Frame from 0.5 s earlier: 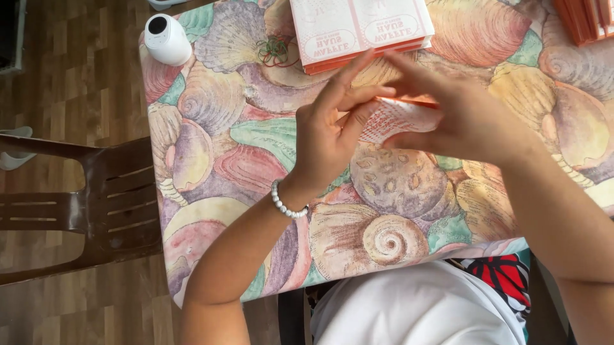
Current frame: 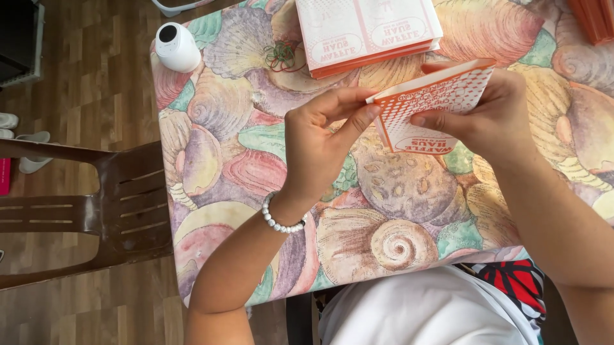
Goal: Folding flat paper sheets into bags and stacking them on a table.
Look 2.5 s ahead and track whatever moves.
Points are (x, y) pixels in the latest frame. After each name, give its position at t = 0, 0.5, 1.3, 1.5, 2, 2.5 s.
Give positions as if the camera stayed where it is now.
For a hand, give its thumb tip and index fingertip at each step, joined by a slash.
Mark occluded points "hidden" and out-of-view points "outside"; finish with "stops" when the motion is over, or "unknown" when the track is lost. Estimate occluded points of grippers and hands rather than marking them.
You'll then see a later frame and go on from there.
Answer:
orange and white printed paper bag: (429, 107) (429, 110) (378, 141) (375, 141) (375, 147) (394, 134)
left hand: (377, 111)/(374, 95) (378, 114)/(382, 100) (365, 113)/(380, 105) (365, 111)/(377, 106) (361, 103)/(368, 100) (369, 111)/(375, 93)
right hand: (417, 119)/(428, 86) (410, 123)/(427, 81) (399, 159)/(414, 131) (393, 179)/(392, 155) (409, 150)/(412, 138) (420, 111)/(425, 102)

